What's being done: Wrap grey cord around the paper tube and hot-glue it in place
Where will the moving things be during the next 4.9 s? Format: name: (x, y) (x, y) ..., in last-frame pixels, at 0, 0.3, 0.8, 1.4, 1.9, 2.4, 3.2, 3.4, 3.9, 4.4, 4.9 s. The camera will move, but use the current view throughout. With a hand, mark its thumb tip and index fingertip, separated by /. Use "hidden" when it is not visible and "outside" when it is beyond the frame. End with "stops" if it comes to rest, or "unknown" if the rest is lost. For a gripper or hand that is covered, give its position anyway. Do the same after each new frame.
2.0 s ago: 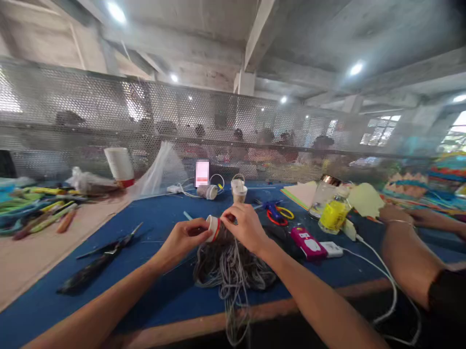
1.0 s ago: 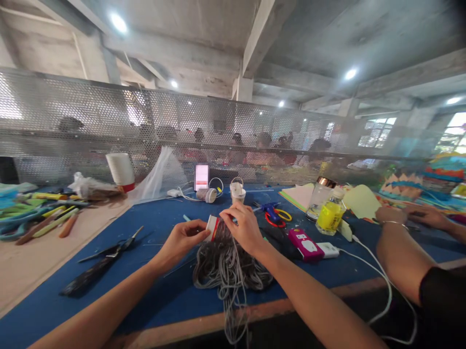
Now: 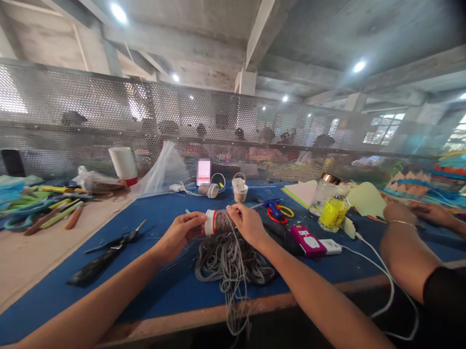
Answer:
white paper tube with red band: (218, 222) (218, 224) (215, 226) (217, 224) (221, 222) (218, 220) (215, 203) (214, 206) stops
blue hot glue gun: (275, 208) (275, 208) (275, 208) (275, 208) (275, 208) (275, 208) (275, 208) (275, 208) (268, 204) (271, 202) (276, 182)
left hand: (208, 217)/(210, 220) (208, 217)/(213, 219) (207, 217)/(213, 219) (208, 220)/(212, 221) (210, 225)/(213, 224) (210, 223)/(211, 226) (207, 207)/(210, 206) (206, 208)/(209, 208) stops
right hand: (229, 208)/(229, 213) (229, 208)/(230, 218) (229, 208)/(232, 222) (230, 213)/(231, 219) (232, 211)/(232, 212) (231, 211)/(229, 211) (221, 219)/(225, 224) (229, 212)/(231, 216) (268, 209)/(276, 203) (277, 205)/(279, 202) (273, 188)/(275, 187)

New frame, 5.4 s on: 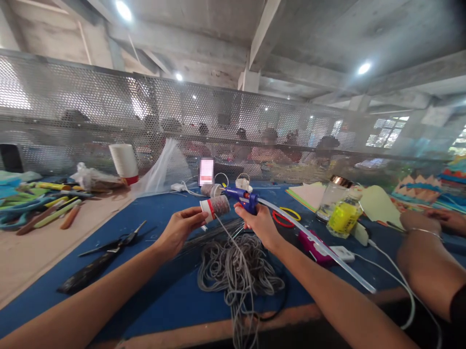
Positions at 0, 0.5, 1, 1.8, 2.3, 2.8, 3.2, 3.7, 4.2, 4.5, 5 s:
blue hot glue gun: (244, 200) (240, 211) (239, 215) (236, 217) stops
right hand: (237, 207)/(235, 205) (234, 219)/(234, 222) (232, 223)/(233, 220) (231, 224)/(234, 224) stops

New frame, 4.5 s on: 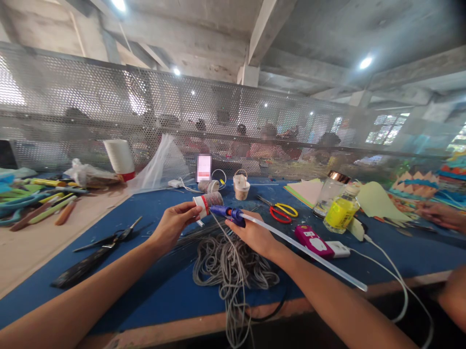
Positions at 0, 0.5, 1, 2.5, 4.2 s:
blue hot glue gun: (232, 214) (232, 215) (232, 214) (239, 206) (273, 203)
right hand: (228, 222)/(230, 220) (228, 222)/(231, 222) (228, 221)/(232, 222) (230, 215)/(233, 219) (279, 208)/(280, 203)

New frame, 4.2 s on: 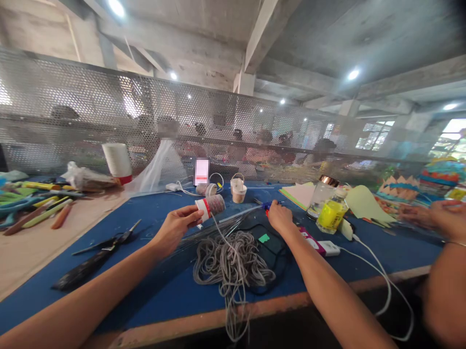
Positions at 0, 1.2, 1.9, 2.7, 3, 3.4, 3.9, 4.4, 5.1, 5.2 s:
white paper tube with red band: (210, 207) (214, 216) (217, 220) stops
left hand: (204, 212)/(206, 207) (212, 219)/(216, 215) (214, 223)/(218, 218) (215, 225)/(220, 221) (216, 225)/(219, 222) (216, 227)/(218, 225) (215, 227)/(218, 226) (215, 228)/(217, 228) stops
right hand: (274, 210)/(275, 206) (221, 215)/(221, 215) (223, 212)/(223, 214) stops

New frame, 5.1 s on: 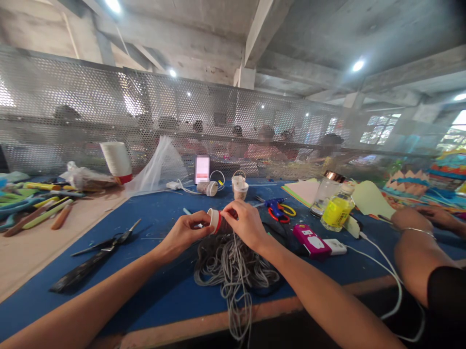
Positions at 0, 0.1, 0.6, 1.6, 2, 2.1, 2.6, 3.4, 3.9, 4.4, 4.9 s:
white paper tube with red band: (218, 222) (218, 222) (219, 223) (220, 221) (218, 215) (218, 214) (216, 212) (215, 211) (214, 208) (213, 207) (209, 207)
blue hot glue gun: (275, 207) (275, 207) (275, 207) (275, 207) (275, 207) (275, 207) (275, 207) (272, 204) (282, 179) (255, 184) (239, 209)
left hand: (215, 228)/(217, 229) (215, 228)/(217, 229) (215, 228)/(217, 230) (214, 225)/(218, 226) (212, 221)/(216, 220) (211, 219)/(216, 216) (207, 215)/(208, 218) (206, 216)/(206, 216) (204, 213)/(203, 215) stops
right hand: (223, 213)/(225, 215) (223, 213)/(225, 214) (223, 214)/(225, 215) (230, 202)/(229, 204) (228, 205)/(228, 213) (227, 205)/(227, 209) (226, 210)/(225, 200) (274, 207)/(279, 204) (281, 183)/(278, 189) (252, 193)/(247, 189) (232, 218)/(231, 219)

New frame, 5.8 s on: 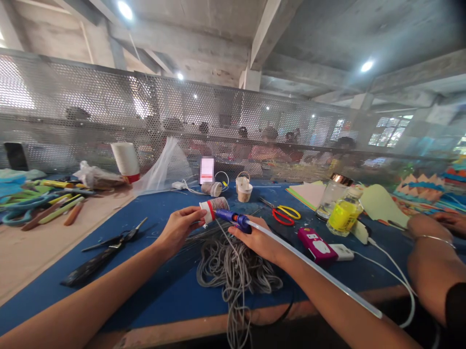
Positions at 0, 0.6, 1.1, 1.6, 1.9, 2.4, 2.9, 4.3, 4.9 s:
blue hot glue gun: (238, 221) (238, 222) (237, 222) (237, 223) (238, 224) (239, 224) (239, 224) (259, 197) (290, 193)
right hand: (232, 229)/(237, 232) (232, 230)/(239, 235) (232, 230)/(240, 235) (232, 231)/(240, 236) (232, 232)/(240, 237) (234, 232)/(239, 236) (234, 233)/(238, 237) (256, 202)/(258, 196) (287, 200)/(294, 191)

